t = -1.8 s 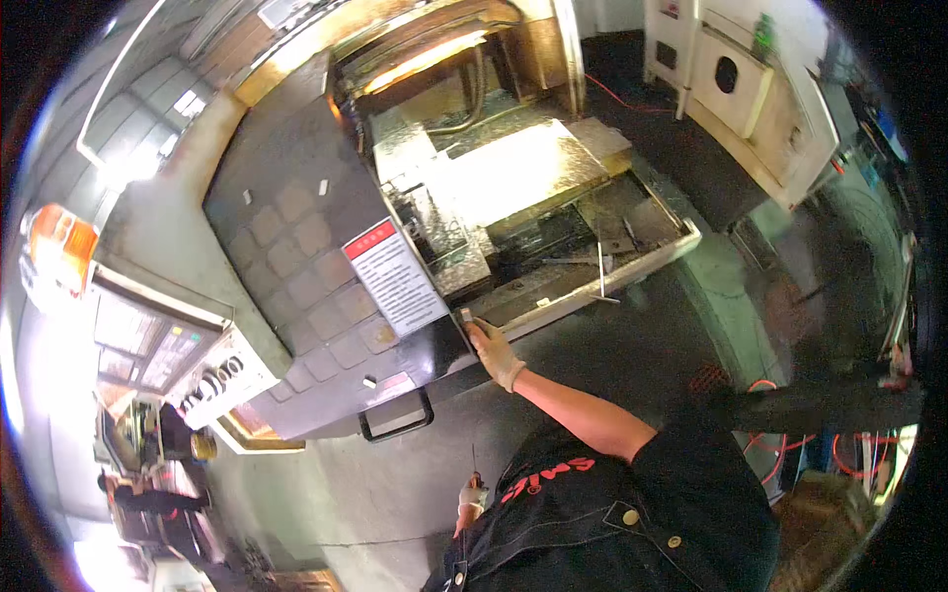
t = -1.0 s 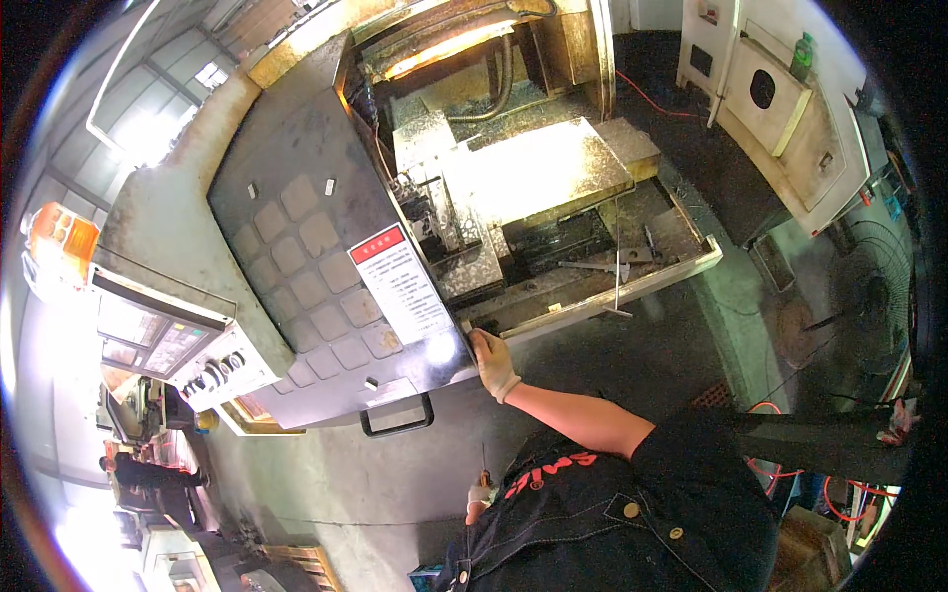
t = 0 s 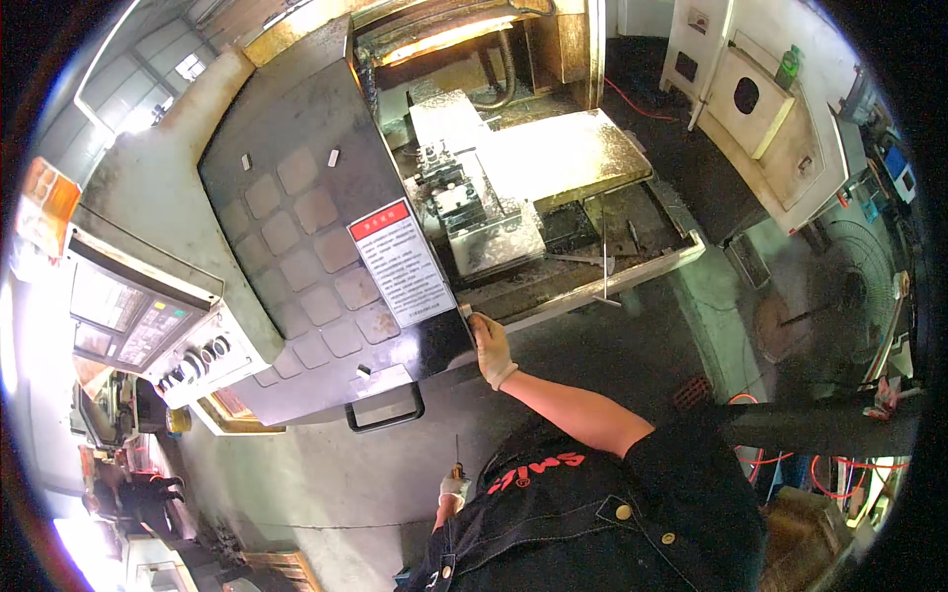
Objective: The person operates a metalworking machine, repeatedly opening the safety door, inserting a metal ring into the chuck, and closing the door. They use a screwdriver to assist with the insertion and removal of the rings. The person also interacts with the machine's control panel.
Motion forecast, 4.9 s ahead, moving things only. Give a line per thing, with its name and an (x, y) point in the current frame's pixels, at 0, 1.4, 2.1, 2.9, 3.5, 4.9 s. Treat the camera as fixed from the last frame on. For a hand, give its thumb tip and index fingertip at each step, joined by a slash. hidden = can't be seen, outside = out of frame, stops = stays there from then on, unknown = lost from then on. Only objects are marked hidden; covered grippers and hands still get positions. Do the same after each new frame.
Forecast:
orange-handled screwdriver: (458, 463) (465, 428) (474, 402) (394, 261) (383, 235) (389, 362)
sliding lathe door with gray grid window: (318, 255) (266, 268) stops
metal ring: (465, 311) (398, 297) (382, 194) (376, 157) (377, 168) (364, 166)
metal ring: hidden hidden (372, 195) (372, 195) (388, 206) hidden
left hand: (470, 479)/(463, 468) (475, 446)/(466, 436) (485, 412)/(474, 408) (404, 274)/(395, 278) (391, 248)/(381, 250) (395, 370)/(383, 349)
right hand: (472, 318)/(469, 330) (417, 317)/(424, 303) (397, 235)/(401, 224) (369, 186)/(377, 179) (379, 194)/(377, 197) (376, 191)/(380, 175)

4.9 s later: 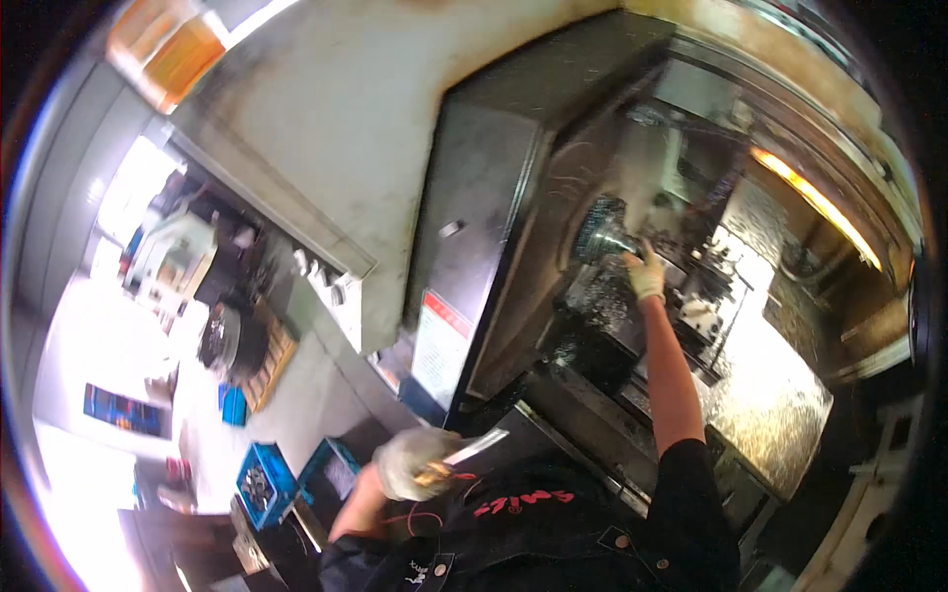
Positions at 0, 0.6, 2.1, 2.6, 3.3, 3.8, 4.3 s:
orange-handled screwdriver: (449, 462) (326, 338) (345, 344) (394, 487) (377, 494) (369, 537) (356, 538)
sliding lathe door with gray grid window: (467, 259) (467, 259) (431, 310) (441, 389) (468, 396) (468, 396) hidden
metal ring: (634, 247) (606, 245) (583, 287) hidden hidden hidden hidden
metal ring: hidden hidden (449, 448) (502, 512) (539, 537) (330, 430) (259, 451)
left hand: (446, 468)/(456, 450) (326, 352)/(337, 331) (341, 370)/(346, 339) (404, 501)/(401, 492) (393, 508)/(389, 501) (382, 543)/(375, 537) (365, 543)/(359, 540)
right hand: (624, 253)/(642, 238) (616, 255)/(632, 240) (438, 431)/(440, 418) (499, 500)/(508, 480) (547, 523)/(547, 523) (332, 418)/(330, 424) (257, 439)/(260, 456)

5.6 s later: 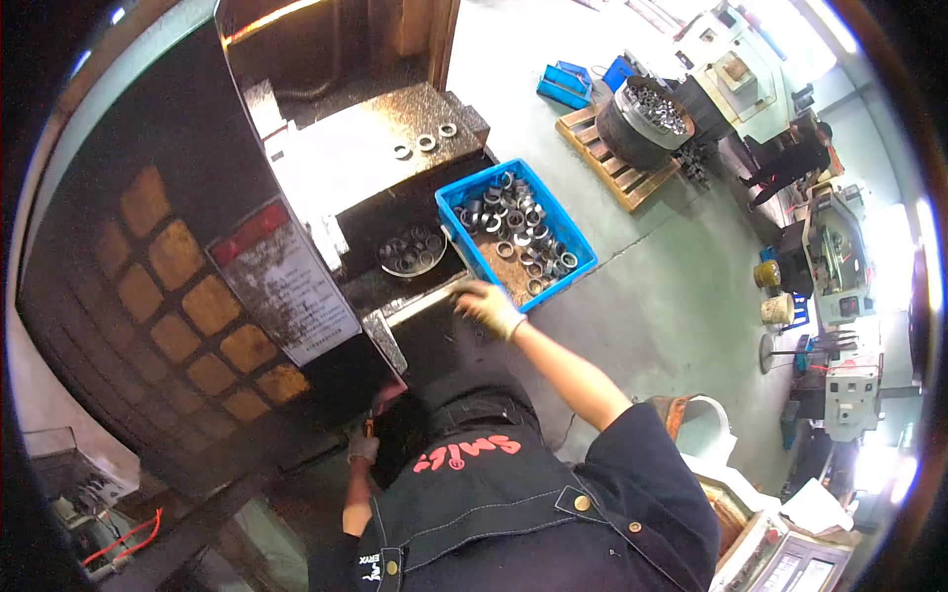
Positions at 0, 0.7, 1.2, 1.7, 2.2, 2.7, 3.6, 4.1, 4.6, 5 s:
orange-handled screwdriver: (369, 420) (370, 445) (378, 495) (349, 484) (323, 500) (333, 488) (228, 374) (220, 357) (198, 316) (195, 308)
sliding lathe door with amber grid window: (178, 303) (178, 303) (178, 303) (164, 336) (135, 376) (103, 385) (57, 349) stops
metal ring: hidden (516, 286) (432, 288) (383, 309) (340, 339) (233, 406) (197, 255) (188, 223) (191, 210) (194, 209)
left hand: (376, 443)/(368, 436) (390, 455)/(379, 455) (396, 491)/(377, 489) (361, 489)/(352, 483) (339, 510)/(329, 502) (349, 498)/(338, 488) (240, 383)/(233, 384) (231, 366)/(227, 367) (207, 328)/(204, 331) (204, 323)/(201, 327)
right hand: (460, 299)/(456, 289) (513, 278)/(517, 278) (447, 264)/(436, 271) (382, 316)/(367, 313) (339, 348)/(333, 340) (236, 410)/(231, 407) (188, 256)/(196, 251) (174, 227)/(187, 221) (174, 225)/(188, 214) (176, 226)/(193, 211)

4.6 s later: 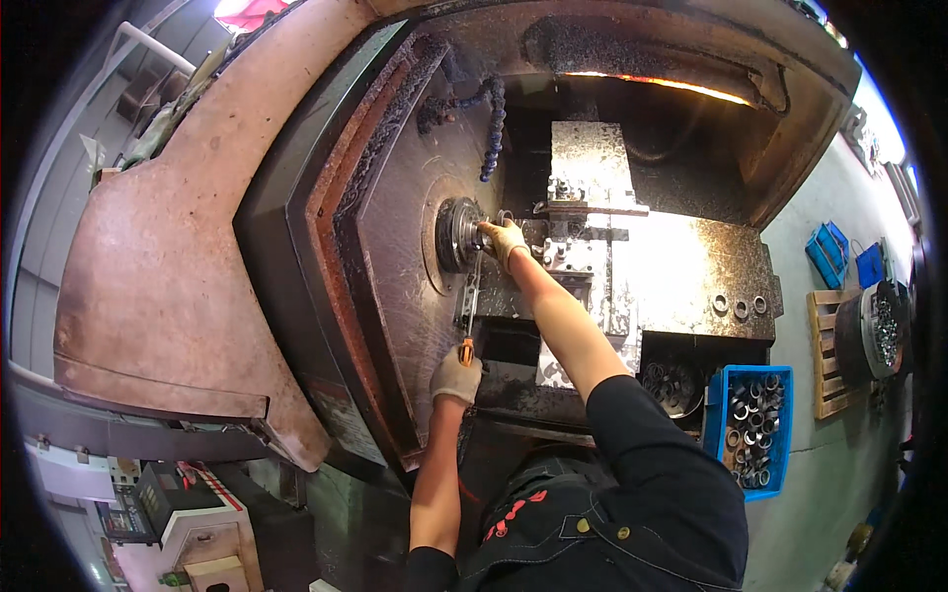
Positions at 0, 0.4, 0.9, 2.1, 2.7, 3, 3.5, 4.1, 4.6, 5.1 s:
orange-handled screwdriver: (468, 337) (469, 327) (473, 320) (471, 294) (471, 306) (477, 329) (369, 531) (277, 464) (254, 467) (264, 437)
metal ring: (502, 218) (504, 217) (514, 216) (493, 242) (485, 239) stops
metal ring: (481, 234) (482, 233) (493, 230) (495, 256) (487, 253) hidden hidden hidden hidden hidden
left hand: (474, 357)/(465, 352) (472, 350)/(463, 345) (473, 347)/(464, 342) (473, 321)/(463, 317) (475, 332)/(468, 328) (483, 353)/(474, 347) (403, 534)/(397, 519) (291, 473)/(275, 454) (244, 467)/(245, 451) (282, 443)/(248, 428)
right hand: (478, 223)/(494, 215) (480, 224)/(498, 215) (487, 223)/(497, 215) (490, 234)/(490, 234) (484, 235)/(483, 234) (481, 238)/(482, 236) (487, 234)/(488, 222) (483, 228)/(484, 226) (477, 234)/(479, 230) (461, 326)/(454, 321)

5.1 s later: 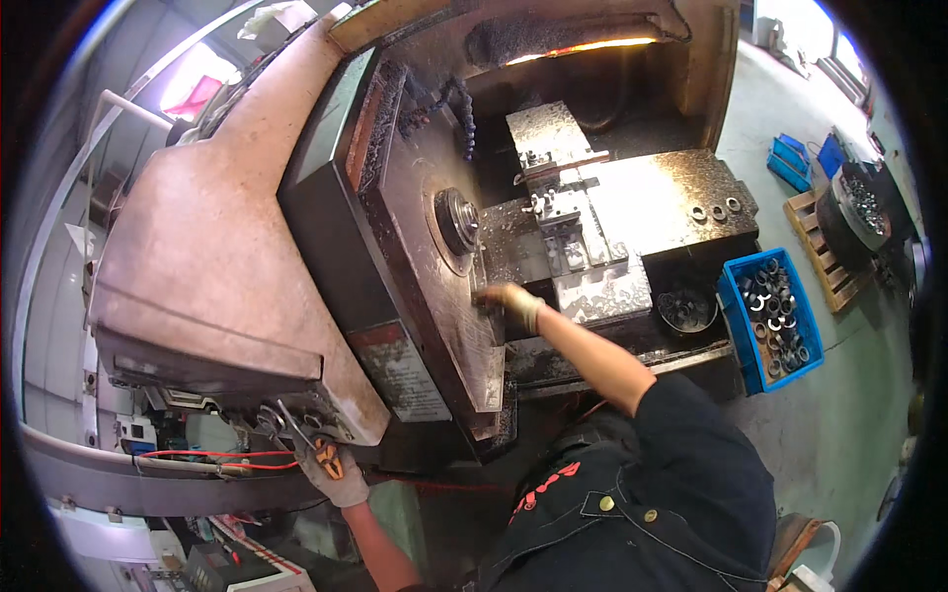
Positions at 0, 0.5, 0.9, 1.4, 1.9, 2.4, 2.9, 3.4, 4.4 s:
orange-handled screwdriver: (314, 444) (342, 445) (377, 459) (618, 483) (707, 504) (719, 530) (649, 573) outside outside
sliding lathe door with amber grid window: (355, 289) (375, 358) (409, 408) (632, 458) (707, 430) stops
metal ring: hidden hidden hidden hidden (771, 502) (745, 566) outside outside outside
left hand: (333, 449)/(296, 435) (359, 453)/(337, 433) (410, 467)/(373, 442) (617, 503)/(623, 490) (693, 513)/(697, 505) (707, 526)/(714, 522) (641, 562)/(647, 560) (597, 586)/(603, 582) outside
right hand: (481, 296)/(472, 296) (471, 466)/(469, 438) (487, 470)/(486, 443) (635, 433)/(631, 408) (783, 497)/(781, 491) (748, 563)/(753, 561) outside outside outside

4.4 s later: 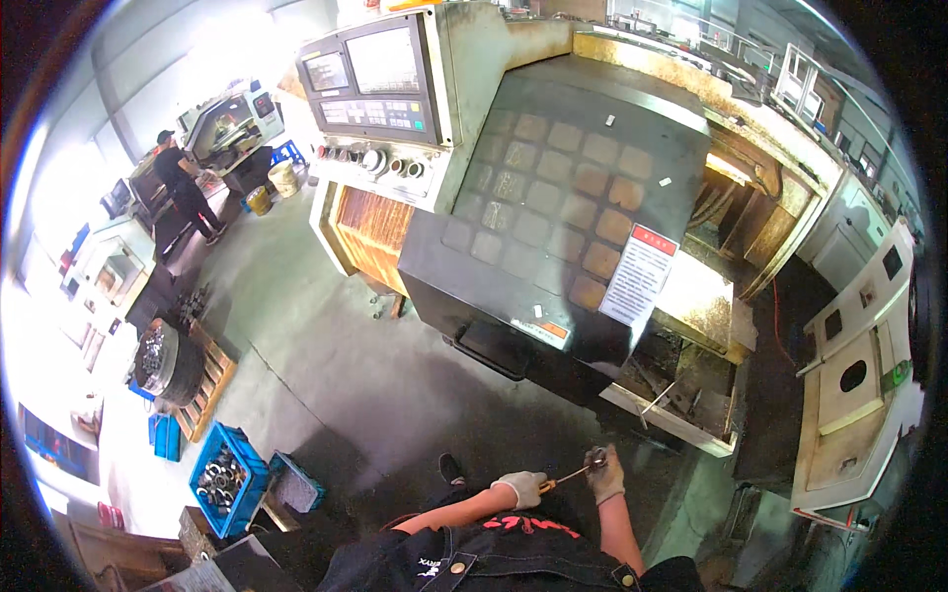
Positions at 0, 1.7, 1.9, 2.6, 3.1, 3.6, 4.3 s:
orange-handled screwdriver: (557, 481) (364, 376) (368, 400) (364, 422) (378, 424) stops
left hand: (538, 495)/(540, 484) (371, 387)/(374, 385) (370, 413)/(363, 411) (371, 434)/(370, 434) (380, 438)/(377, 438) (382, 440)/(377, 438) (391, 435)/(383, 434)
right hand: (614, 445)/(604, 455) (659, 373)/(659, 361) (656, 372)/(657, 361) (646, 368)/(649, 360) (647, 371)/(649, 362) (654, 376)/(653, 364) (645, 369)/(648, 358)

